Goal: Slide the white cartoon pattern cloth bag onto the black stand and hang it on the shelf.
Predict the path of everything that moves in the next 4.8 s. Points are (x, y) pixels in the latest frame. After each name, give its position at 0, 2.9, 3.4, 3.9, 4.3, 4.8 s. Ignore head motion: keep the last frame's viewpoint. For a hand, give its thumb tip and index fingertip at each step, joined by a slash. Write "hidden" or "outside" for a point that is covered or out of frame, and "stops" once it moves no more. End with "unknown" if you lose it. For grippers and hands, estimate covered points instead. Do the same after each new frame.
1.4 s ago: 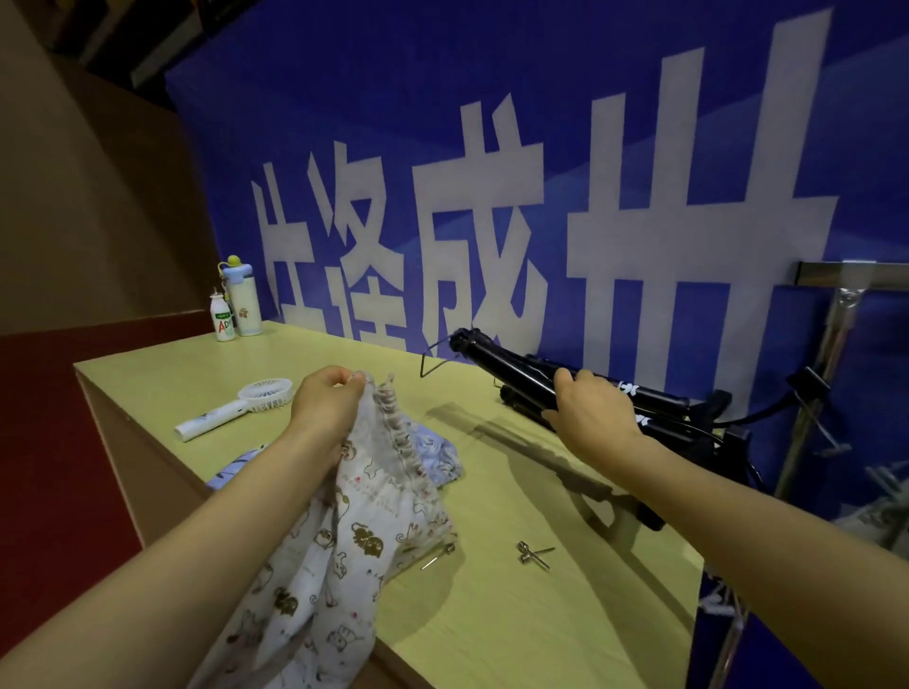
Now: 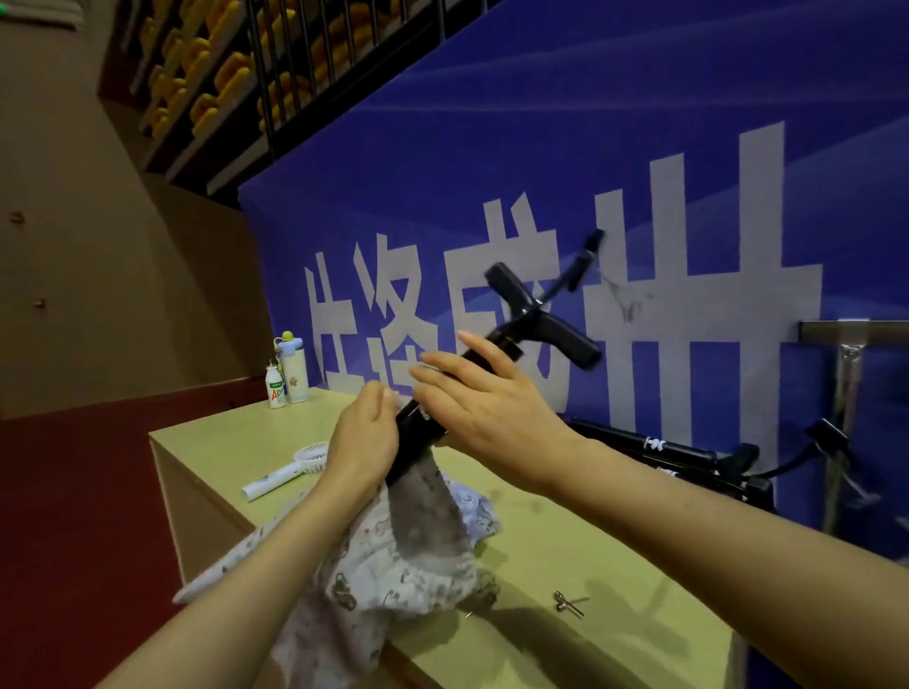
white cartoon pattern cloth bag: (384, 561) hidden hidden outside outside outside
black stand (hand pump): (466, 378) hidden hidden outside outside outside

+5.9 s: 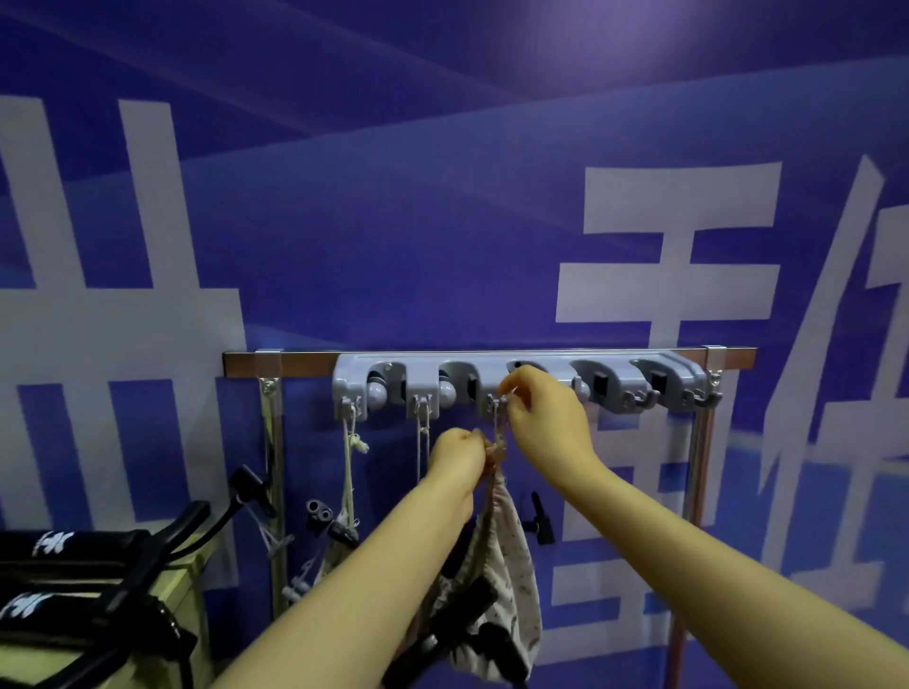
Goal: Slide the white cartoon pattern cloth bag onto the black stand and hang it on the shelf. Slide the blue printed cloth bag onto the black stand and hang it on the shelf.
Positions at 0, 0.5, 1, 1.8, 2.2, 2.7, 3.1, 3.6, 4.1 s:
white cartoon pattern cloth bag: (504, 571) (500, 635) (500, 635) hidden hidden hidden hidden hidden hidden
black stand (hand pump): (449, 625) (442, 655) (442, 655) hidden hidden hidden hidden hidden hidden
left hand: (474, 432)/(492, 445) (393, 437)/(410, 449) outside unknown
right hand: (517, 391)/(500, 391) (435, 393)/(422, 393) outside outside outside outside outside outside unknown

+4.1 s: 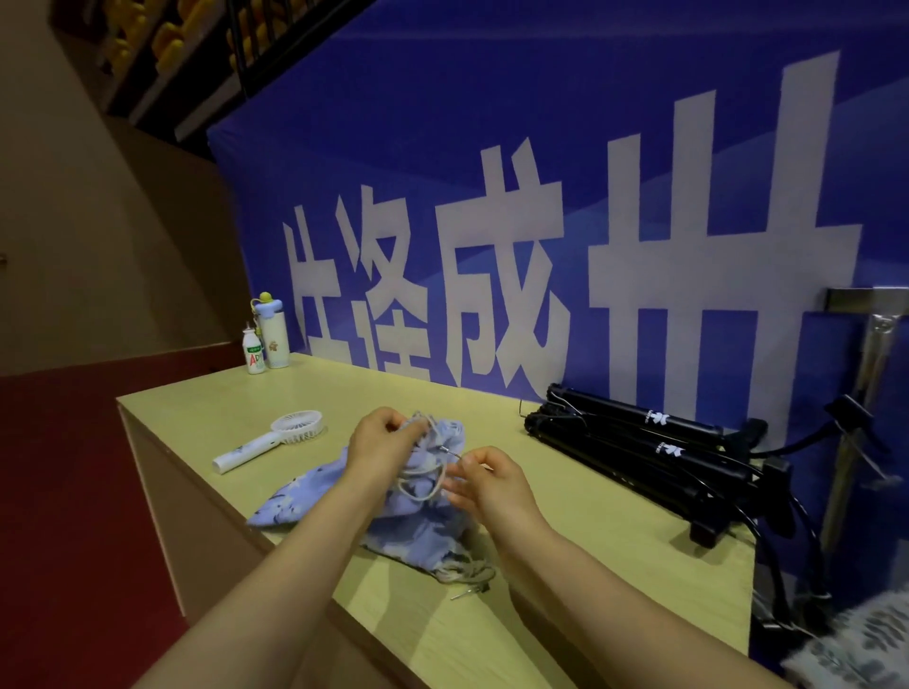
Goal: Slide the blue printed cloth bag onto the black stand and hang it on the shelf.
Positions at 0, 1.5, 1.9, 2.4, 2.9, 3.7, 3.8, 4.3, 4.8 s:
blue cloth bag with flower and leaf print: (391, 500) (330, 546) (331, 556) (310, 557) (334, 497) (407, 525) (408, 529) (400, 532) (344, 530)
black stand (hand pump): (618, 469) (618, 469) (618, 469) (618, 469) (618, 469) (625, 457) (624, 460) (592, 416) (458, 369)
left hand: (422, 417)/(406, 437) (174, 421)/(186, 397) (270, 412)/(258, 424) (249, 386)/(266, 394) (272, 317)/(294, 335) (403, 349)/(408, 372) (406, 350)/(412, 374) (381, 363)/(380, 389) (270, 361)/(259, 374)
right hand: (464, 458)/(457, 470) (313, 426)/(326, 415) (348, 429)/(337, 429) (291, 429)/(305, 442) (553, 423)/(574, 424) (615, 468)/(621, 452) (615, 467)/(623, 451) (579, 425)/(591, 401) (514, 395)/(524, 362)

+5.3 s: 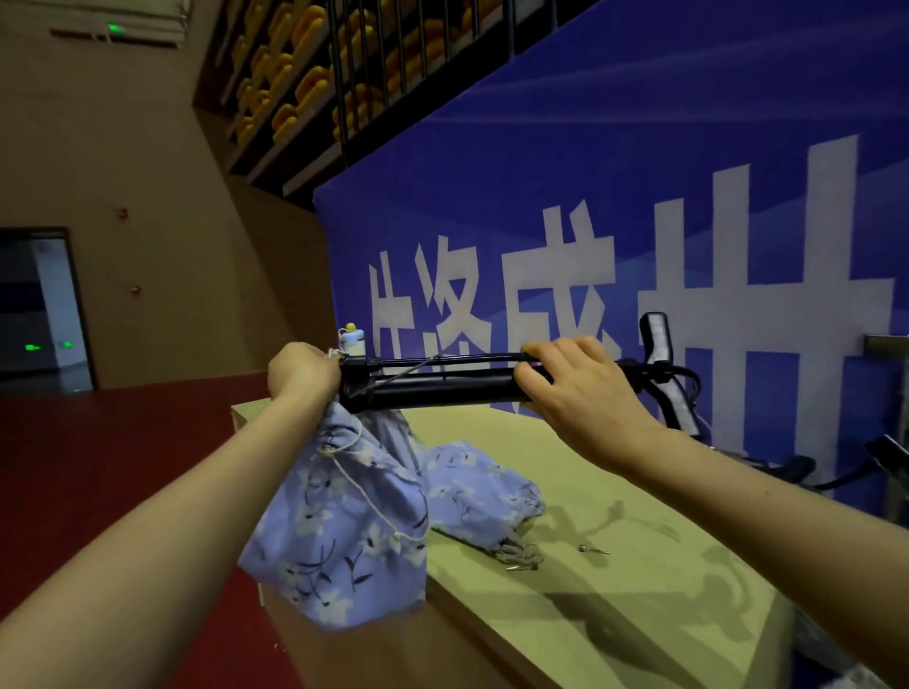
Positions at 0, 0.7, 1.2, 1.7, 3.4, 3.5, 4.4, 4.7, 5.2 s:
blue cloth bag with flower and leaf print: (348, 519) (417, 548) (431, 556) (443, 559) hidden outside outside outside outside
black stand (hand pump): (483, 385) (470, 392) (433, 397) (447, 434) hidden outside outside outside outside
left hand: (332, 350)/(332, 381) (436, 369)/(448, 402) (421, 372)/(440, 382) (410, 355)/(435, 380) unknown
right hand: (533, 388)/(532, 370) (465, 412)/(455, 398) (434, 441)/(411, 386) (471, 426)/(475, 437) unknown

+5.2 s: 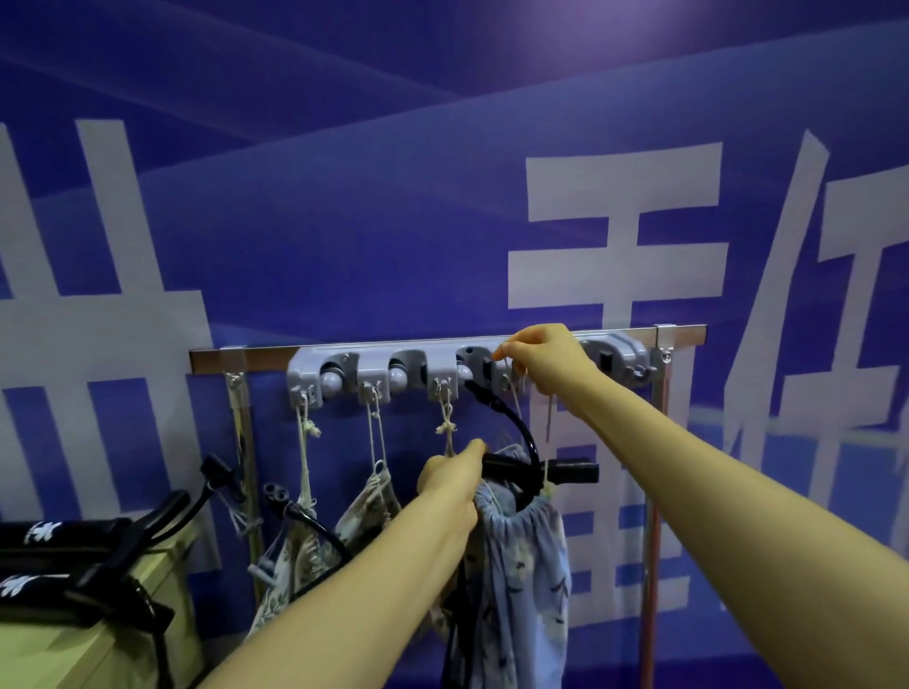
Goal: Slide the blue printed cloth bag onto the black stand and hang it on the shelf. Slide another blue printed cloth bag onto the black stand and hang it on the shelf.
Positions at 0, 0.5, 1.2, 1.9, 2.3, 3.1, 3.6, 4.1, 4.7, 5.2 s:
blue cloth bag with flower and leaf print: (523, 594) (525, 564) (525, 558) (523, 592) (537, 625) outside hidden hidden hidden hidden
black stand (hand pump): (525, 479) (509, 459) (516, 475) (525, 505) (507, 530) (436, 616) hidden hidden hidden hidden
left hand: (487, 444)/(477, 464) (480, 441)/(476, 461) (505, 454)/(478, 470) (500, 487)/(492, 506) (450, 471)/(448, 485) outside outside outside outside unknown
right hand: (509, 348)/(494, 360) (506, 335)/(501, 340) (512, 358)/(516, 368) (526, 391)/(531, 378) (489, 422)/(504, 389) outside outside outside outside unknown

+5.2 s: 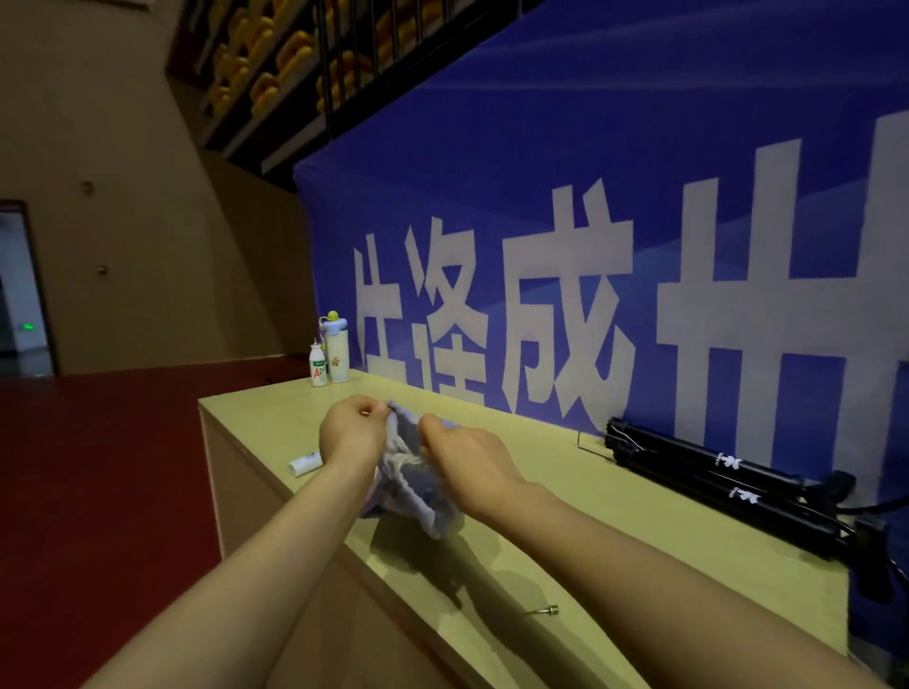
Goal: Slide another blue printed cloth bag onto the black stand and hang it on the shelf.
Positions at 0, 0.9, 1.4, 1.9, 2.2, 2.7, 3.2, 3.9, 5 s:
blue cloth bag with white flower print: (405, 476) (388, 559) (439, 528) (438, 532) (442, 547) (444, 548) (421, 539) (358, 538) (420, 519)
black stand (hand pump): (724, 496) (724, 496) (724, 496) (726, 487) (722, 493) (710, 479) (639, 406) (571, 421) (542, 369)
left hand: (378, 401)/(390, 410) (416, 365)/(416, 378) (474, 356)/(472, 371) (470, 381)/(468, 392) (481, 393)/(477, 405) (477, 394)/(476, 407) (417, 381)/(419, 390) (368, 356)/(368, 374) (490, 420)/(491, 384)
right hand: (423, 480)/(423, 429) (436, 456)/(442, 456) (637, 424)/(648, 433) (694, 477)/(709, 476) (698, 485)/(715, 475) (689, 479)/(693, 447) (639, 437)/(636, 389) (579, 446)/(564, 399) (488, 398)/(483, 371)

